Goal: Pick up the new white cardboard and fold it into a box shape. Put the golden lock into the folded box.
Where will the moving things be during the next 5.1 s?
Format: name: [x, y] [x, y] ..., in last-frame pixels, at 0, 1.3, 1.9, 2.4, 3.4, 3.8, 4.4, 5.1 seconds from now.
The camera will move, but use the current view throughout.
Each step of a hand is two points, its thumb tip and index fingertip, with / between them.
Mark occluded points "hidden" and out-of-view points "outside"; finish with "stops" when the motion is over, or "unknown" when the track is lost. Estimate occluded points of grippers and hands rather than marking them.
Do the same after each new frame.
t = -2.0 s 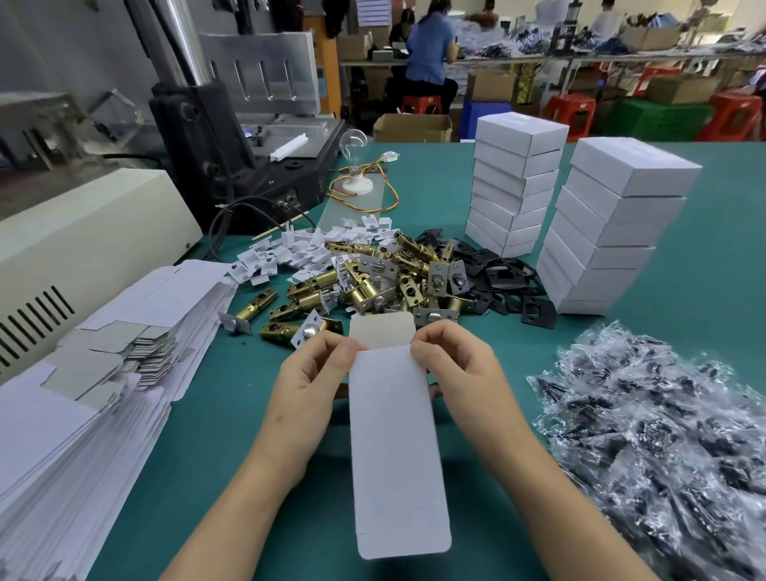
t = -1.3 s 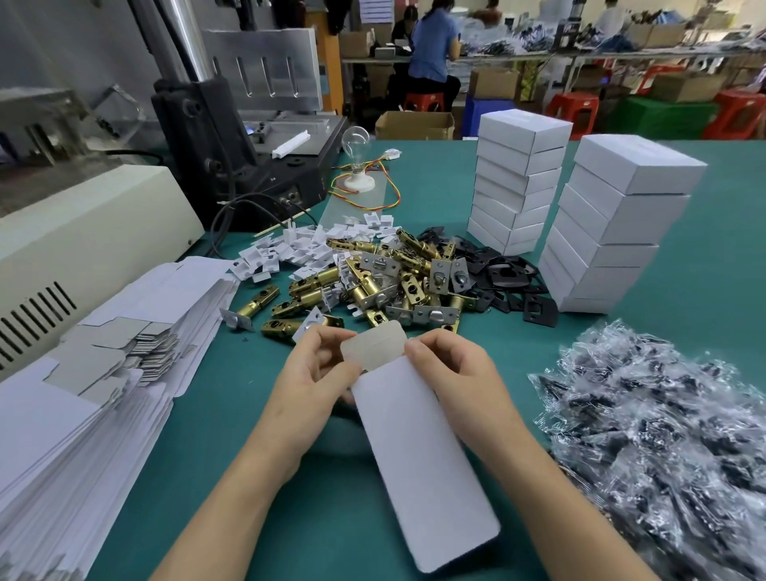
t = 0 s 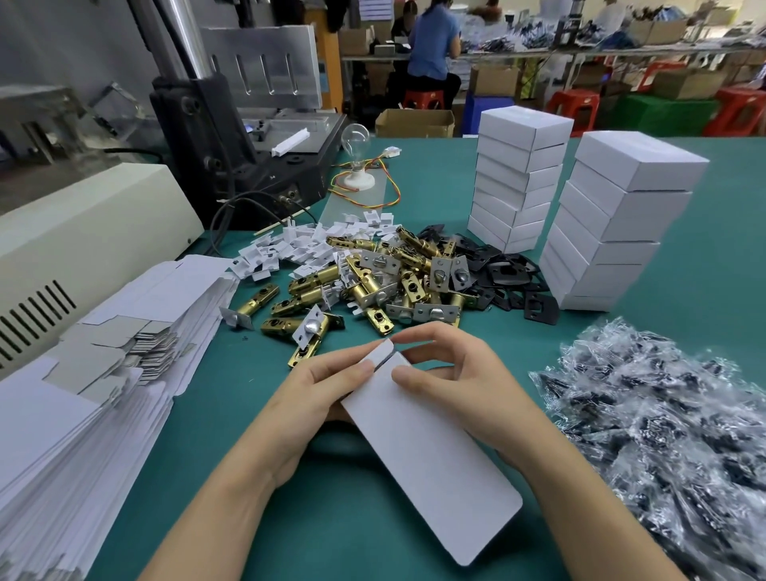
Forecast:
white cardboard box: [427, 449] [440, 438] [376, 356] [387, 380] [374, 410] [377, 391] [380, 365] [379, 369]
golden lock latch: [290, 326] [290, 326] [290, 326] [290, 326] [290, 326] [280, 293] [258, 212] [396, 299]
left hand: [376, 357]/[394, 339] [376, 363]/[397, 347] [345, 353]/[374, 358] [400, 395]/[393, 346] [400, 416]/[401, 431] unknown
right hand: [396, 369]/[393, 340] [413, 344]/[410, 335] [395, 375]/[398, 341] [453, 313]/[430, 330] [254, 326]/[269, 303] unknown

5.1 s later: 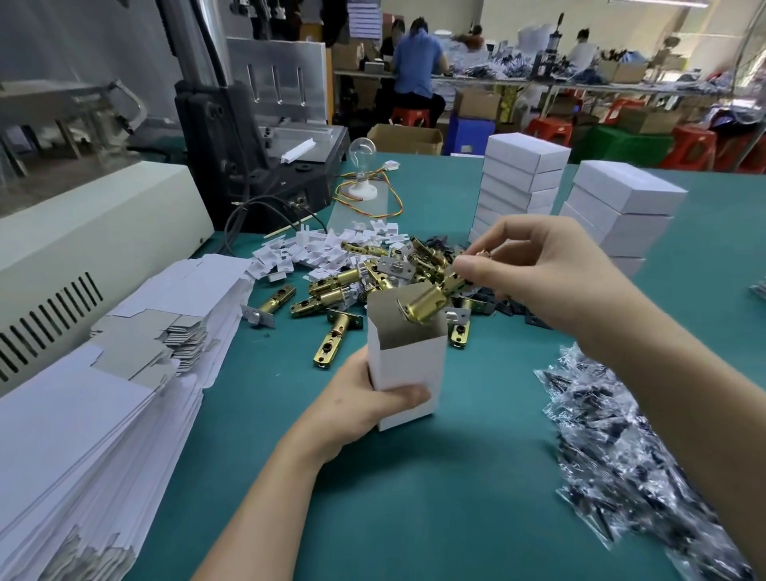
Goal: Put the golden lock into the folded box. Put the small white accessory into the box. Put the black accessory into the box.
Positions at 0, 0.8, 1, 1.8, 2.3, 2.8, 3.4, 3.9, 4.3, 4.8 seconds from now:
white cardboard box: [408, 363] [405, 375] [416, 367] [426, 366] [411, 372] [421, 363] [417, 365] [428, 364] [418, 377] [416, 367]
golden lock latch: [436, 297] hidden hidden hidden hidden hidden hidden hidden hidden [422, 344]
small white plastic accessory: hidden hidden hidden hidden hidden [274, 239] [384, 200] [431, 287] [418, 351] hidden
left hand: [428, 391]/[423, 349] [430, 397]/[428, 362] [433, 400]/[435, 359] [432, 399]/[434, 372] [427, 388]/[430, 348] [431, 394]/[435, 351] [437, 394]/[441, 354] [435, 401]/[434, 362] [437, 396]/[430, 350] [436, 384]/[427, 342]
right hand: [452, 263]/[466, 270] [398, 328]/[416, 334] [458, 235]/[482, 268] [327, 242]/[309, 243] [285, 267]/[274, 274] [285, 233]/[277, 229] [406, 216]/[403, 202] [452, 281]/[447, 272] [418, 327]/[414, 337] [416, 251]/[403, 243]

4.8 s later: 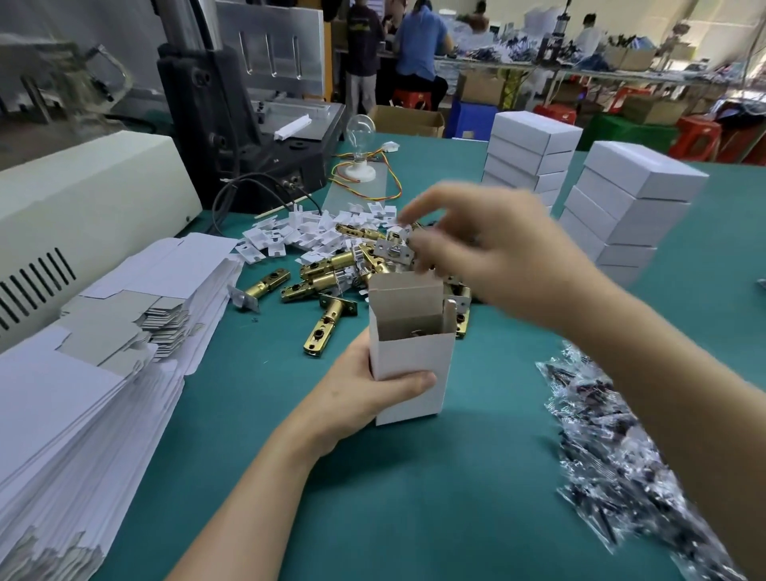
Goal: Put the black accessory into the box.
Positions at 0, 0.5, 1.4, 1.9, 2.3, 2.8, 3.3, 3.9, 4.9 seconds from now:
black strike plate: hidden hidden hidden hidden [503, 278] [473, 258] [469, 275] [449, 297] [406, 322]
right hand: [415, 230]/[401, 221] [522, 276]/[505, 263] [522, 276]/[486, 259] [529, 278]/[518, 274] [520, 283]/[496, 273] [497, 251]/[473, 241] [492, 275]/[480, 275] [470, 302]/[477, 300] [412, 307]/[399, 313]

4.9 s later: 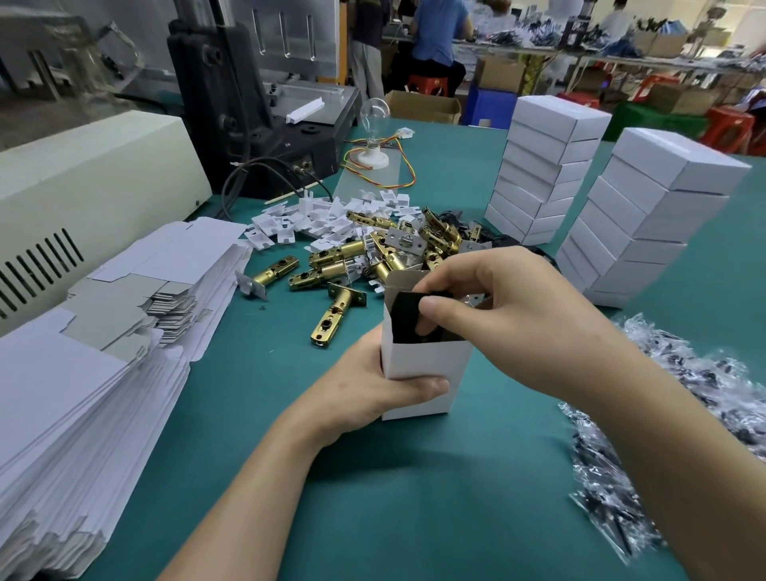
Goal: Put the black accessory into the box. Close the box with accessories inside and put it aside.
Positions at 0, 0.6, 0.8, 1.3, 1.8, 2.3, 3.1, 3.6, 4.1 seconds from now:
white cardboard box: [425, 362] [424, 357] [420, 354] [404, 333] [410, 345] [414, 350] [414, 354] [416, 353] [414, 360]
left hand: [442, 379]/[445, 337] [442, 377]/[440, 334] [441, 380]/[440, 336] [415, 317]/[371, 280] [382, 298]/[393, 322] [391, 304]/[397, 288] [392, 311]/[413, 301] [398, 311]/[404, 280] [392, 322]/[394, 293]
right hand: [424, 300]/[410, 306] [430, 298]/[418, 303] [425, 306]/[410, 313] [443, 309]/[441, 283] [444, 311]/[424, 325] [446, 310]/[432, 301] [439, 320]/[424, 304] [442, 314]/[427, 297] [430, 335]/[422, 311]

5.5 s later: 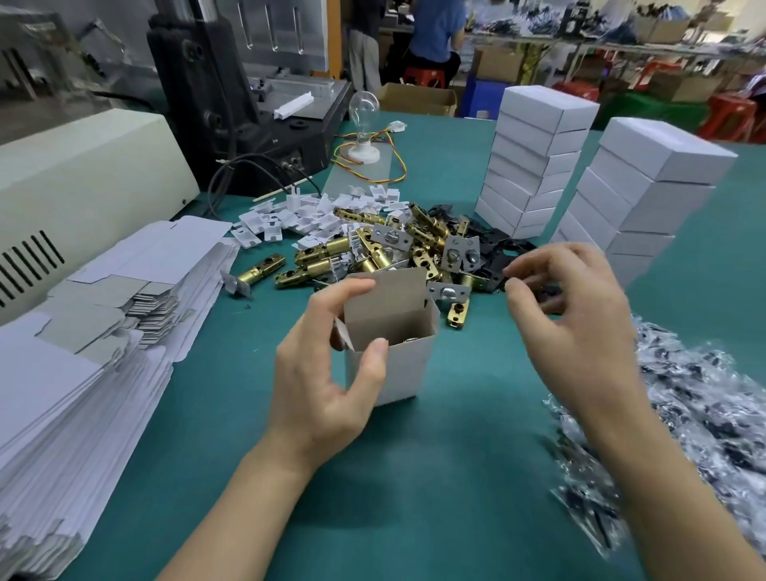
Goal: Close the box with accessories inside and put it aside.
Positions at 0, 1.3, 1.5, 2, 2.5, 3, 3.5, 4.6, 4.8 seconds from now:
white cardboard box: [390, 351] [384, 354] [382, 355] [373, 356] [381, 340] [381, 347] [385, 355] stops
small clear bag of screws: hidden [384, 314] [384, 295] hidden hidden hidden hidden hidden hidden
left hand: [376, 337]/[369, 282] [393, 343]/[362, 277] [396, 343]/[362, 269] [384, 343]/[364, 275] [389, 323]/[335, 282] [349, 304]/[348, 286] [365, 317]/[379, 310] [366, 324]/[386, 310] [377, 332]/[381, 309]
right hand: [513, 281]/[506, 279] [396, 293]/[413, 299] [396, 270]/[415, 280] [360, 326]/[384, 359] [430, 290]/[438, 267] [416, 315]/[402, 320] [421, 320]/[399, 314] [414, 325]/[397, 314] [413, 327]/[399, 311]

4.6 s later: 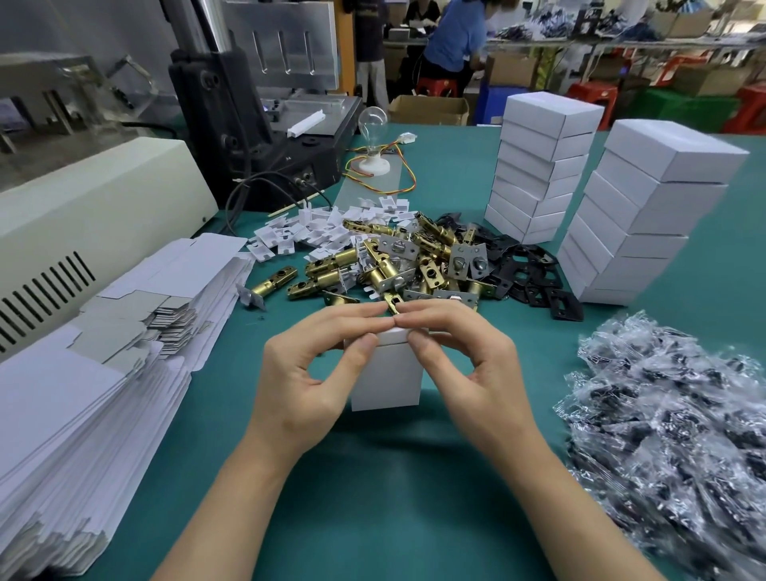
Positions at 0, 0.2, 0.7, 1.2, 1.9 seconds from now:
white cardboard box: [387, 365] [386, 364] [385, 360] [399, 303] [672, 129]
left hand: [368, 333]/[387, 319] [379, 341]/[383, 318] [379, 343]/[388, 318] [330, 292]/[342, 274] [363, 325]/[382, 304]
right hand: [416, 333]/[398, 323] [415, 335]/[400, 319] [412, 336]/[404, 317] [392, 349]/[417, 262] [652, 127]/[683, 96]

